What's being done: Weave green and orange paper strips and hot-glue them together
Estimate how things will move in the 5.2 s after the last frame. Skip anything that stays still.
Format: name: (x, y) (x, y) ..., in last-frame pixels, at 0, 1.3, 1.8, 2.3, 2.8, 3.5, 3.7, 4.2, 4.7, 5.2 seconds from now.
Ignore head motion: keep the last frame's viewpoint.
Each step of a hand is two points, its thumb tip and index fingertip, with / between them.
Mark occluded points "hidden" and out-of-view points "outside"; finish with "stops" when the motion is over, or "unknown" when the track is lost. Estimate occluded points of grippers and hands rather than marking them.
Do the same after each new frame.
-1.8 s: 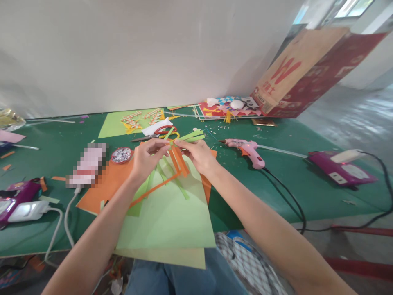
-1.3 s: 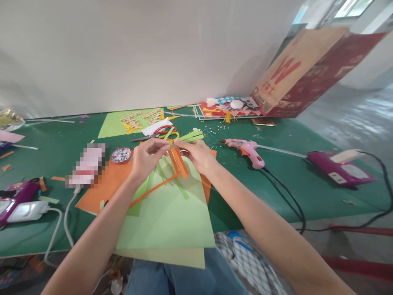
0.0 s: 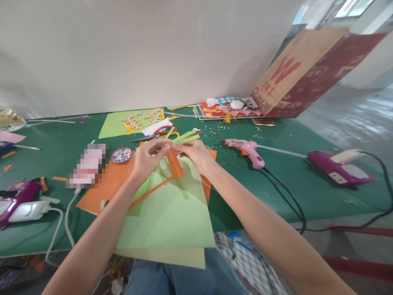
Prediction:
woven green and orange paper strips: (173, 147) (173, 148) (173, 149) (173, 149) (172, 149) (171, 149) (170, 156) (171, 155) (171, 169) (171, 169)
white paper tissue: (157, 126) (157, 126) (157, 126) (157, 126) (157, 126) (157, 126) (157, 126) (157, 126) (155, 106) (169, 150)
left hand: (170, 147)/(170, 142) (170, 147)/(171, 144) (169, 147)/(170, 143) (170, 147)/(169, 146) (168, 146)/(169, 145) (167, 144)/(168, 145) (154, 135)/(157, 139) (145, 127)/(147, 127) (145, 111)/(147, 112) (165, 139)/(167, 143)
right hand: (168, 146)/(173, 149) (171, 143)/(175, 146) (171, 143)/(175, 147) (171, 142)/(176, 148) (170, 142)/(176, 147) (166, 149)/(173, 153) (166, 155)/(177, 161) (175, 154)/(174, 152) (177, 148)/(173, 145) (171, 147)/(175, 153)

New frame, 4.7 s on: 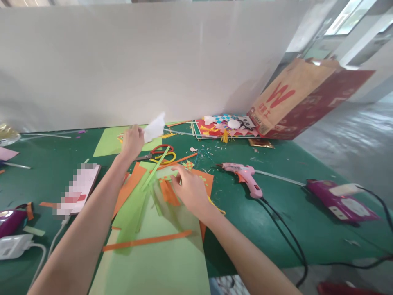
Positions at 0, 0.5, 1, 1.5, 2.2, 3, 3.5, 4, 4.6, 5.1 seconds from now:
white paper tissue: (154, 129) (165, 184) (159, 189) (166, 180) (157, 186) (164, 178) (165, 183) (164, 196) (162, 190) (164, 194)
left hand: (143, 133)/(145, 135) (161, 176)/(164, 179) (145, 176)/(145, 167) (157, 187)/(151, 166) (155, 187)/(156, 165) (157, 182)/(144, 179) (154, 180)/(158, 186) (161, 189)/(154, 193) (154, 183)/(148, 187) (157, 187)/(149, 171)
right hand: (174, 176)/(170, 172) (167, 181)/(171, 187) (171, 185)/(166, 174) (177, 170)/(177, 166) (161, 192)/(170, 198) (160, 186)/(164, 182) (160, 187)/(164, 184) (166, 188)/(173, 179) (161, 194)/(165, 185) (173, 184)/(169, 191)

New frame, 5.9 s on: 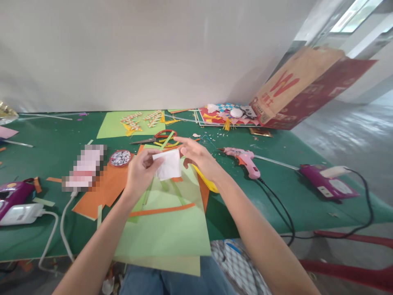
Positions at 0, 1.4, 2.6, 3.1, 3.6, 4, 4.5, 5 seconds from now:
woven green and orange paper strips: (176, 179) (176, 179) (176, 179) (176, 179) (176, 179) (171, 164) (173, 166) (171, 158)
white paper tissue: (168, 164) (167, 173) hidden hidden hidden hidden hidden hidden
left hand: (164, 158)/(160, 155) (172, 167)/(166, 171) unknown
right hand: (178, 153)/(170, 153) (173, 167)/(174, 166) (178, 147)/(178, 154) (176, 151)/(175, 155) (179, 150)/(176, 155) (181, 158)/(172, 153) (179, 161)/(173, 160) (181, 147)/(184, 140)

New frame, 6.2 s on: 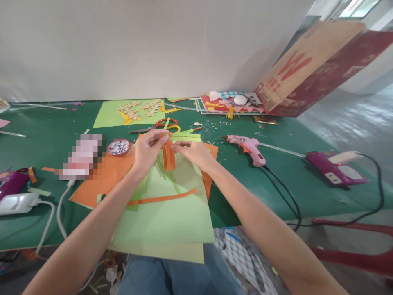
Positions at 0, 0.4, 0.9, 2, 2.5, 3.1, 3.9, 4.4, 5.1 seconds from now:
right hand: (167, 147)/(171, 149) (168, 145)/(170, 142) (166, 147)/(168, 144) (176, 135)/(179, 138) (176, 135)/(180, 138) (172, 138)/(176, 139) (167, 142)/(172, 147) (169, 144)/(171, 149) (173, 139)/(176, 145)

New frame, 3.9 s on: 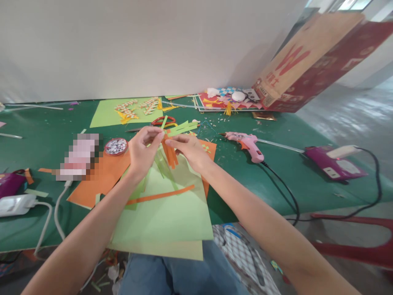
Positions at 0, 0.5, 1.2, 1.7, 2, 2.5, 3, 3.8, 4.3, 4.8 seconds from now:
left hand: (165, 133)/(163, 133) (167, 136)/(167, 134) (167, 138)/(167, 135) (168, 138)/(168, 136) (168, 139)/(168, 137) (169, 138)/(169, 137) (167, 137)/(169, 140) (171, 139)/(167, 139) (172, 140)/(167, 144) (173, 140)/(171, 145)

